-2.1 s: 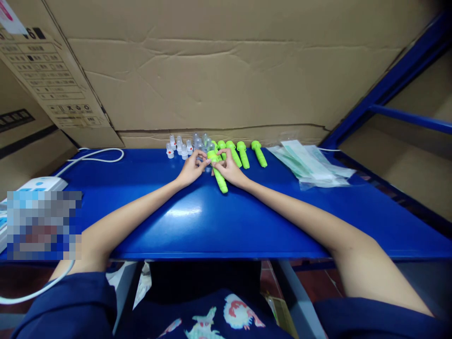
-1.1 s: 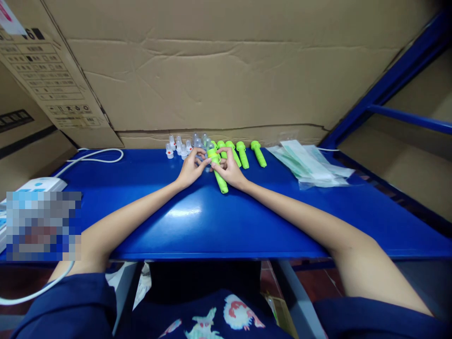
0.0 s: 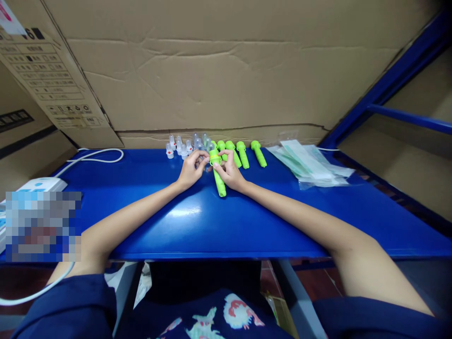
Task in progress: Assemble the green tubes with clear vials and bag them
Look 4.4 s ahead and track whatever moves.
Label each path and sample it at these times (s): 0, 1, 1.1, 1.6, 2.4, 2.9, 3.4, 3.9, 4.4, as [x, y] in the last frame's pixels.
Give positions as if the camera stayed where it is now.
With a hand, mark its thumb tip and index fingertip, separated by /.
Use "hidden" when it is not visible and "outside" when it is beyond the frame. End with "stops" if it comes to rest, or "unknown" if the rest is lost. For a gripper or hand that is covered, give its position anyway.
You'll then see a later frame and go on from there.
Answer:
right hand: [212, 164]/[218, 158] [212, 164]/[217, 155] [212, 164]/[217, 155] [209, 166]/[217, 157] [208, 166]/[213, 158] [208, 166]/[214, 154] [210, 161]/[212, 148] [210, 160]/[212, 147] [208, 163]/[215, 156]

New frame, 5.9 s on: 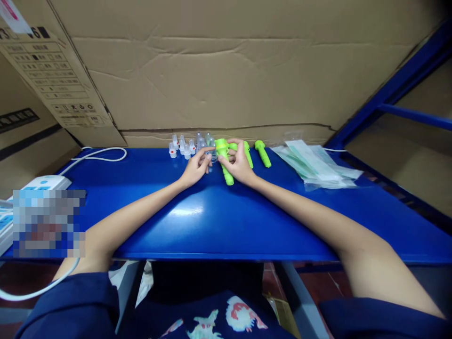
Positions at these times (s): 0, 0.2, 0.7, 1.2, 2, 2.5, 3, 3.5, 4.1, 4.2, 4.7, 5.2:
green plastic tube: [225, 162] [235, 145] [255, 147] [254, 152] stops
green plastic tube: [263, 153] hidden hidden hidden [266, 153] [263, 154] [263, 153] [263, 153] [263, 152] [263, 150] [255, 145] [229, 161]
small translucent white vial with red dot: [172, 151] [172, 151] [172, 151] [172, 151] [172, 151] [172, 151] [172, 151] [173, 148] [168, 143] [168, 142] [167, 136] [203, 155]
left hand: [213, 155]/[215, 154] [212, 155]/[218, 157] [213, 155]/[217, 160] [213, 156]/[217, 163] [214, 156]/[217, 165] [210, 155]/[212, 159] [169, 139]/[169, 135] [172, 148]/[173, 142] [169, 140]/[164, 135] [167, 139]/[164, 137] [165, 135]/[163, 131] [201, 155]/[205, 151]
right hand: [216, 156]/[226, 145] [231, 136]/[241, 124] [252, 144]/[258, 133] [250, 148]/[255, 141] [260, 142]/[264, 138] [258, 151]/[263, 142] [258, 151]/[263, 141] [258, 151]/[263, 142] [259, 149]/[264, 141] [259, 147]/[265, 140] [250, 144]/[252, 131] [230, 160]/[221, 153]

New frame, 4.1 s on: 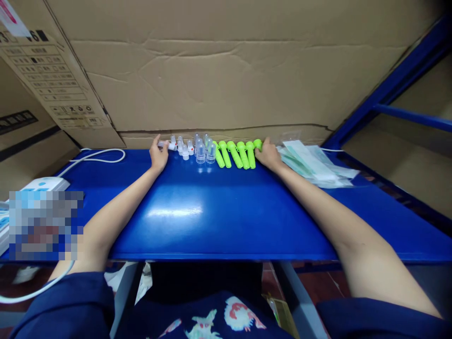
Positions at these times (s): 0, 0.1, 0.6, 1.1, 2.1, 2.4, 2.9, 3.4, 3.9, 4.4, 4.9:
green plastic tube: [261, 153] [261, 151] [253, 146] [227, 162] [224, 165] [223, 166] [223, 168] [223, 168] [222, 170] [222, 170] [228, 159]
small translucent white vial with red dot: [167, 144] [166, 143] [165, 138] [201, 156] [204, 162] [203, 162] [205, 165] [205, 165] [203, 169] [203, 169] [213, 146]
left hand: [167, 142]/[162, 136] [166, 141]/[163, 138] [163, 136]/[162, 133] [199, 156]/[203, 152] [204, 163]/[206, 159] [203, 160]/[205, 159] [210, 172]/[211, 162] [210, 171]/[210, 161] [210, 175]/[209, 160] [208, 175]/[208, 160] [204, 162]/[203, 148]
right hand: [257, 149]/[262, 142] [257, 147]/[263, 140] [248, 145]/[250, 132] [228, 160]/[219, 154] [220, 168]/[212, 161] [219, 170]/[211, 163] [218, 172]/[211, 163] [218, 173]/[211, 163] [217, 175]/[205, 170] [214, 176]/[203, 171] [221, 162]/[215, 152]

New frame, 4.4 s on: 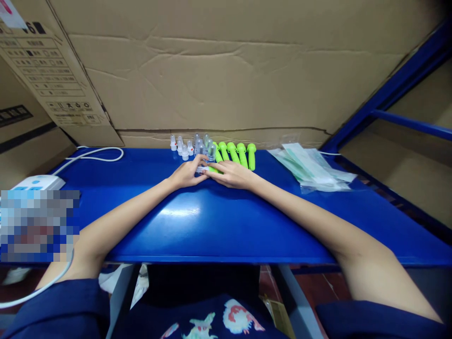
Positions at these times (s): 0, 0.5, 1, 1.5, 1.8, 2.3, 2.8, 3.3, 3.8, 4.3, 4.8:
green plastic tube: [222, 171] [229, 160] [253, 153] [261, 150] [259, 152] [262, 154] [266, 155] [268, 160] [268, 164] [269, 165] [273, 167]
small translucent white vial with red dot: [203, 169] [214, 147] [251, 125] [263, 125] [260, 128] [260, 130] [264, 131] [263, 140] [261, 148] stops
left hand: [207, 175]/[208, 161] [204, 163]/[203, 149] [204, 164]/[206, 158] [205, 165]/[207, 162] [205, 166]/[207, 164] [206, 168]/[208, 167] [207, 169]/[208, 169] [207, 170]/[209, 169] [208, 170]/[209, 170] [205, 165]/[206, 163] [188, 154]/[186, 141]
right hand: [214, 177]/[203, 172] [221, 163]/[215, 152] [246, 141]/[249, 133] [262, 134]/[263, 130] [260, 137]/[260, 133] [263, 138]/[262, 134] [264, 137]/[266, 134] [262, 144]/[266, 142] [258, 150]/[262, 147] [260, 148]/[265, 145] [254, 151]/[250, 146]

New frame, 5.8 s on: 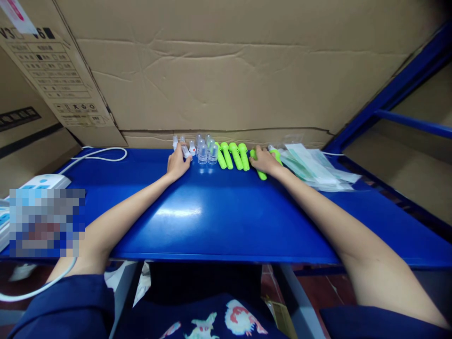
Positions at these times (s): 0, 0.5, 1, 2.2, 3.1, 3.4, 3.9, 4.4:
green plastic tube: [258, 165] [255, 157] [226, 162] [226, 167] [226, 170] stops
small translucent white vial with red dot: [186, 152] [184, 149] [196, 152] [203, 161] [204, 165] [205, 166] stops
left hand: [190, 157]/[188, 145] [192, 151]/[182, 142] [204, 156]/[193, 145] [210, 164]/[205, 159] [212, 169]/[212, 163] [213, 170]/[213, 163] [215, 175]/[214, 165] [213, 174]/[213, 167]
right hand: [250, 158]/[253, 150] [248, 149]/[250, 137] [224, 168]/[218, 153] [218, 172]/[213, 162] [217, 173]/[212, 167] [217, 173]/[212, 167] [215, 175]/[211, 168] [215, 177]/[204, 170]

